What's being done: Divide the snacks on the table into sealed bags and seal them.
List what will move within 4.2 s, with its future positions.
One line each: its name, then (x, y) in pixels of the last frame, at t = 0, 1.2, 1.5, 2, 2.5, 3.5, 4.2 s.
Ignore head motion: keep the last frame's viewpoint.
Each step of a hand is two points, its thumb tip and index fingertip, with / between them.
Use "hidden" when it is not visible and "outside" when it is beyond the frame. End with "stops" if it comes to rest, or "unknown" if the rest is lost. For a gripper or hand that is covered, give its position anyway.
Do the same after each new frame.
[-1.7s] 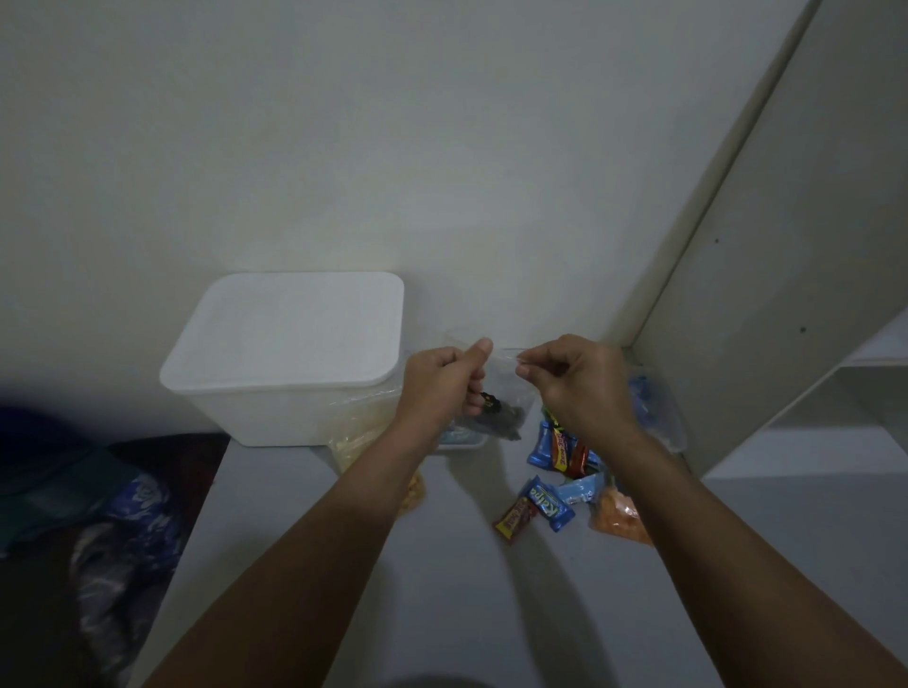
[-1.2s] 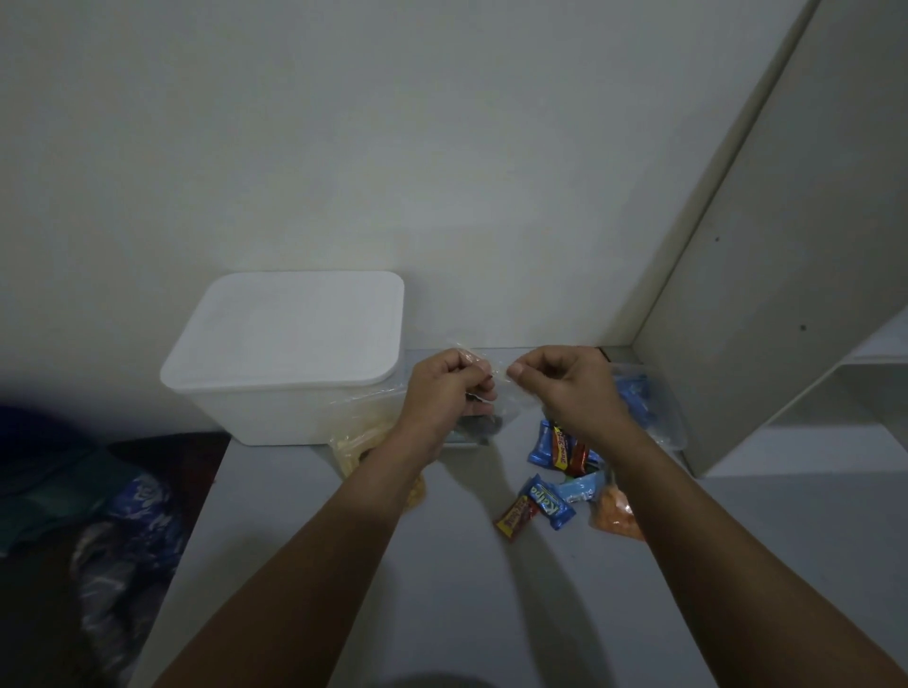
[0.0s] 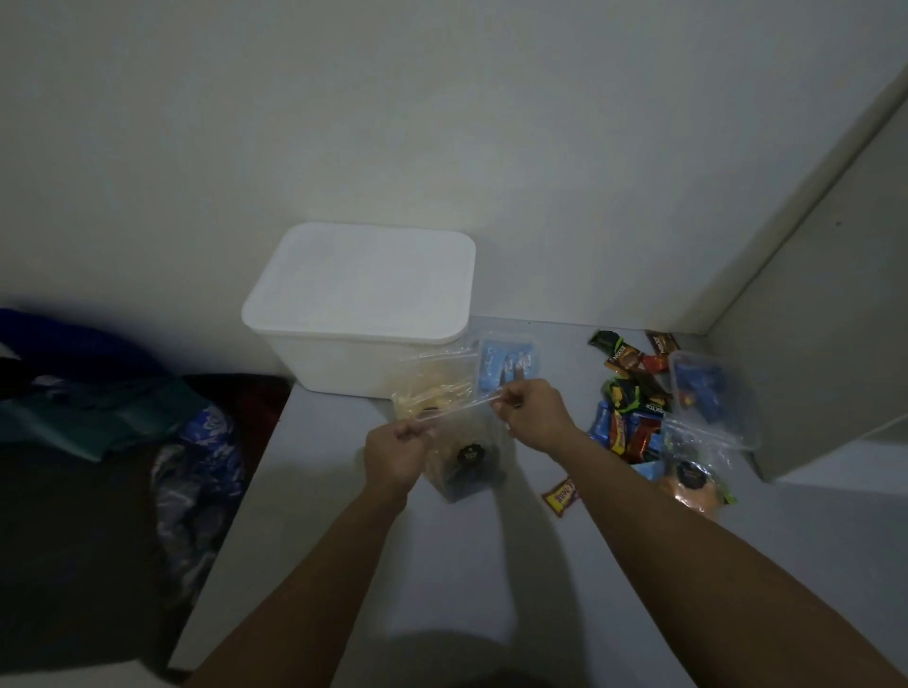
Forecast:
zip bag of dark snacks: (465, 454) (504, 468) stops
zip bag of orange snacks: (694, 475) (734, 471) (742, 469) (758, 396) (714, 377) (672, 335) (670, 362)
left hand: (433, 437)/(436, 428) (700, 475)/(699, 460) (675, 445)/(679, 436) (659, 375)/(662, 362) (626, 326)/(628, 321) (628, 291)/(630, 287) (629, 308)/(632, 305)
right hand: (497, 403)/(496, 409) (726, 465)/(746, 449) (745, 452)/(742, 445) (738, 391)/(728, 376) (723, 350)/(715, 353) (659, 298)/(658, 305) (670, 311)/(665, 321)

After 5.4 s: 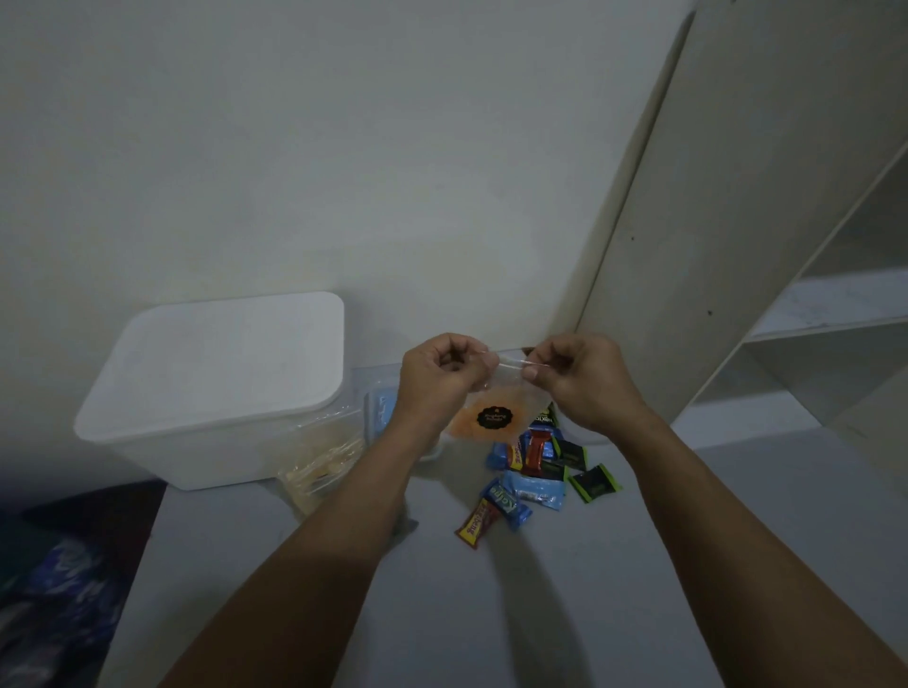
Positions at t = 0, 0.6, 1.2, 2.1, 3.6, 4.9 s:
zip bag of orange snacks: (497, 406) (488, 404) (488, 422) (456, 444) (387, 523) (387, 523)
clear tub of dark blue candies: (587, 389) (587, 389) (587, 389) (587, 389) (587, 389) (565, 370)
left hand: (491, 360)/(489, 357) (477, 343)/(487, 357) (481, 374)/(481, 381) (435, 430)/(424, 401) (464, 447)/(458, 435) (538, 386)/(534, 388)
right hand: (523, 366)/(523, 369) (527, 373)/(533, 374) (508, 387)/(515, 384) (475, 404)/(475, 417) (501, 440)/(500, 436) (577, 402)/(590, 397)

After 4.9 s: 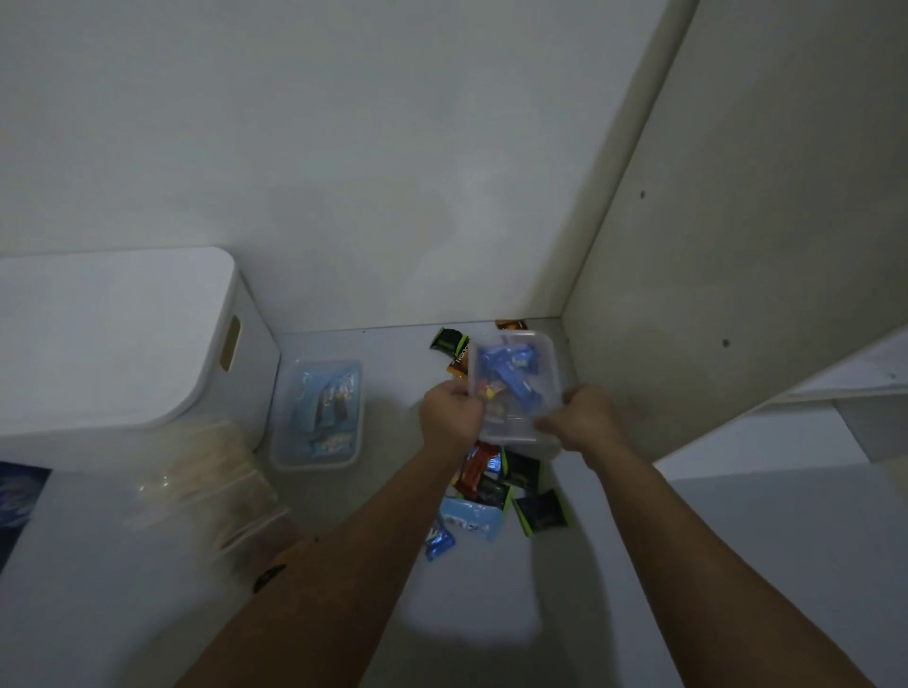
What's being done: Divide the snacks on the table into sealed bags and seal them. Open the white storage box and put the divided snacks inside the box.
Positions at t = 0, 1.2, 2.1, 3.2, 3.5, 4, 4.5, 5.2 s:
clear tub of dark blue candies: (514, 383) (453, 391) (548, 387) (563, 378) stops
white storage box lid: (85, 338) (85, 338) (85, 338) (127, 336) (149, 338) (153, 327) (110, 290) (87, 466)
left hand: (483, 393)/(480, 393) (420, 428)/(410, 404) (443, 435)/(438, 421) outside outside outside outside outside
right hand: (531, 419)/(550, 414) (484, 412)/(488, 416) (502, 409)/(513, 399) (186, 312)/(218, 285) (195, 289)/(217, 264) (190, 273)/(208, 250) (128, 231)/(148, 185) (24, 523)/(77, 471)

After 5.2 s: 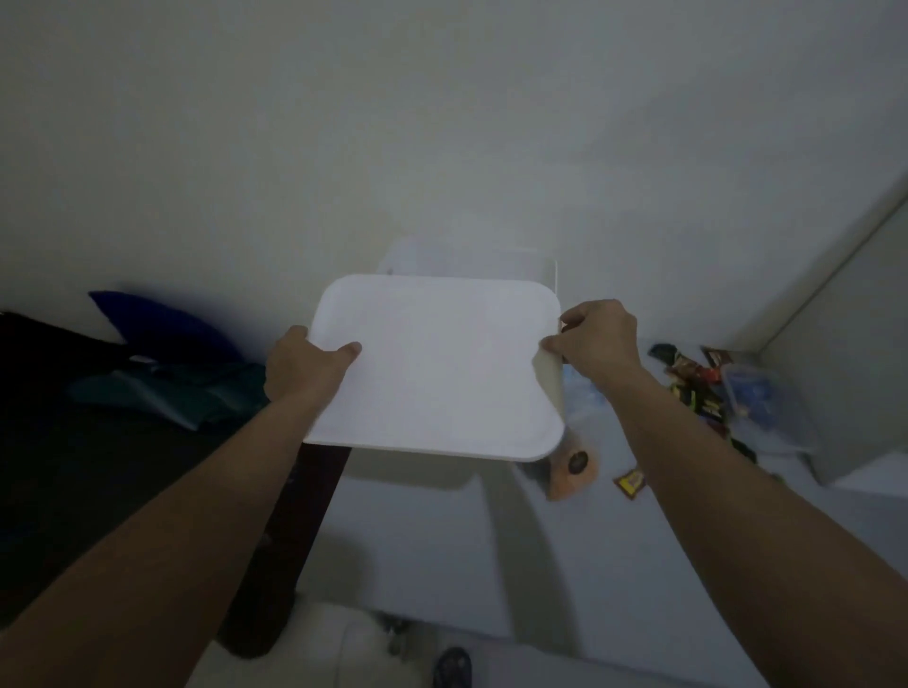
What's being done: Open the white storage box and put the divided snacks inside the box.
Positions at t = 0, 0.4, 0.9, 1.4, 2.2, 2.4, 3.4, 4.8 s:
zip bag of dark snacks: (542, 430) (542, 430) (542, 430) (542, 430) (548, 433) (563, 417) (504, 278) (506, 318)
zip bag of orange snacks: (575, 464) (575, 464) (575, 464) (575, 464) (590, 458) (624, 420) (528, 291) (529, 320)
white storage box lid: (437, 366) (392, 511) (435, 544) (441, 550) (444, 535) stops
left hand: (359, 340)/(320, 346) (318, 511)/(279, 506) (365, 545)/(329, 514) (389, 515)/(362, 501) (547, 403)/(554, 398) (576, 376)/(578, 374) (505, 248)/(508, 245) (501, 306)/(505, 314)
right hand: (542, 344)/(560, 328) (516, 517)/(513, 485) (540, 568)/(541, 538) (551, 526)/(550, 512) (623, 423)/(618, 422) (656, 384)/(654, 381) (545, 255)/(540, 255) (568, 356)/(553, 355)

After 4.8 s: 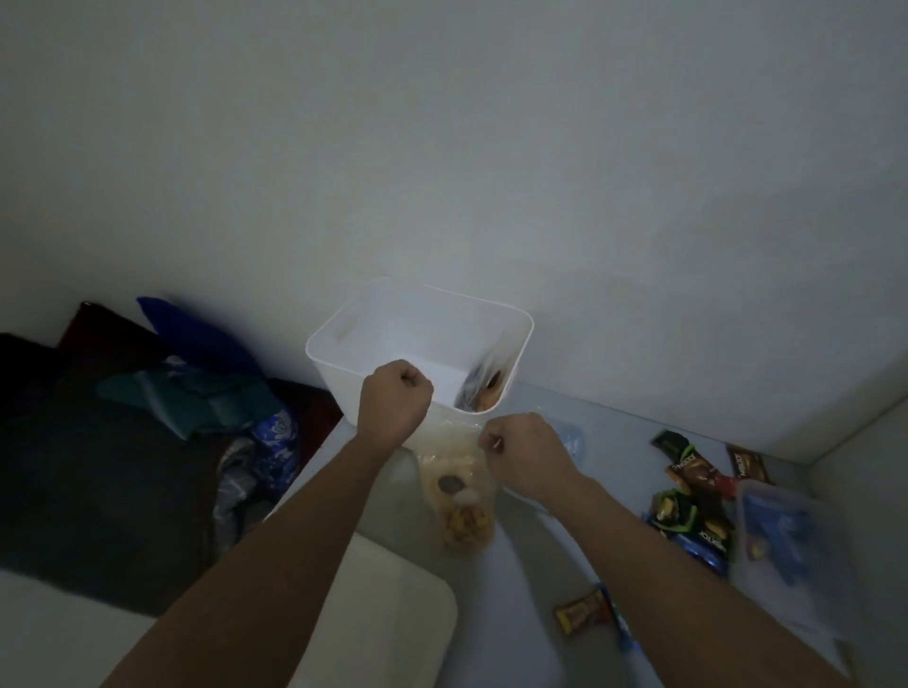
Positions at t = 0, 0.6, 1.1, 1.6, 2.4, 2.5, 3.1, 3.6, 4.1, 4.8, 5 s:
zip bag of yellow snacks: (448, 475) (438, 492) (446, 340) (458, 396) (506, 404) (503, 401) (464, 393) (473, 395) stops
zip bag of brown snacks: (467, 521) (501, 509) (495, 344) (479, 384) hidden hidden hidden hidden hidden hidden hidden
clear tub of dark blue candies: (787, 546) (787, 546) (787, 546) (787, 546) (787, 546) (787, 546) (787, 546) (787, 546) (786, 546) (743, 478) (666, 449)
left hand: (420, 382)/(422, 393) (428, 434)/(428, 438) (397, 273)/(402, 280) (446, 365)/(442, 383) (490, 413)/(488, 409) (490, 405)/(489, 401) (467, 369)/(464, 361) (592, 431)/(589, 423) (733, 547)/(722, 544) (716, 486)/(709, 485) (634, 446)/(621, 438)
right hand: (494, 452)/(479, 447) (510, 464)/(507, 472) (522, 275)/(512, 283) (463, 379)/(492, 354) (495, 392)/(514, 373) (496, 387)/(511, 370) (517, 391)/(518, 398) (666, 490)/(665, 492) (828, 599)/(847, 593) (764, 531)/(782, 512) (696, 484)/(701, 484)

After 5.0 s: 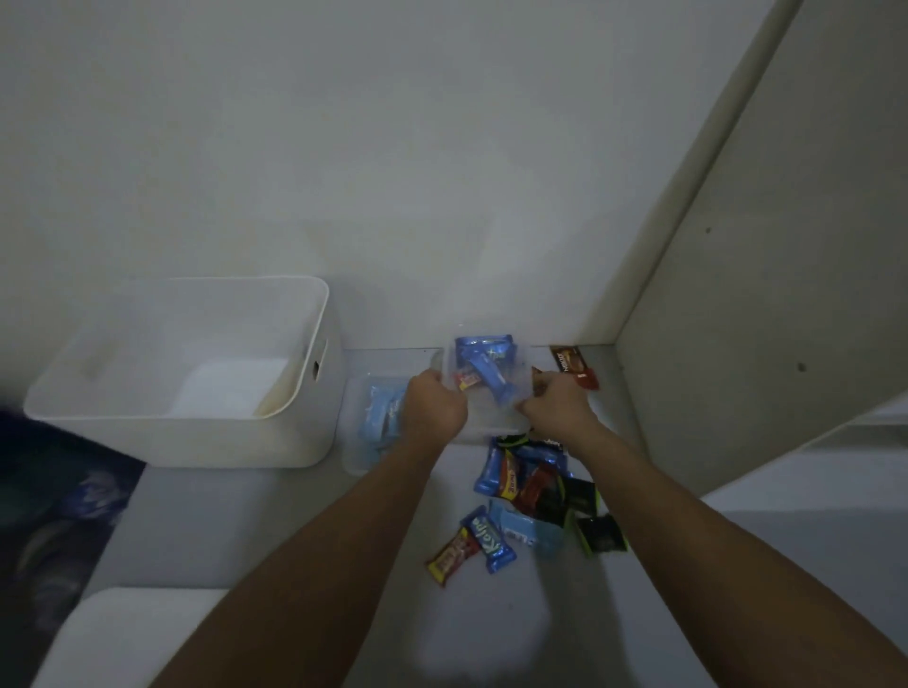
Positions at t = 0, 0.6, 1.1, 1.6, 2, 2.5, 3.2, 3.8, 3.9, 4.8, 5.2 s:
clear tub of dark blue candies: (488, 374) (386, 407) (400, 364) (259, 271) (191, 343) (209, 374) (223, 373) stops
clear tub of light blue packets: (377, 421) (387, 423) (397, 424) (262, 338) (185, 401) (211, 417) hidden hidden hidden (268, 384) (268, 384)
left hand: (450, 386)/(441, 380) (367, 428)/(358, 425) (369, 373)/(370, 364) (199, 285)/(203, 278) (130, 333)/(141, 346) (113, 333)/(114, 323) (90, 365)/(116, 352) (132, 339)/(117, 322) (153, 326)/(136, 303) (521, 577)/(493, 487) (511, 551)/(501, 491)
right hand: (511, 402)/(518, 398) (401, 435)/(414, 429) (416, 393)/(425, 368) (247, 298)/(276, 277) (173, 368)/(194, 356) (185, 398)/(210, 393) (201, 379)/(232, 362) (322, 361)/(318, 353) (352, 352)/(352, 342) (547, 570)/(583, 480) (544, 542)/(551, 484)

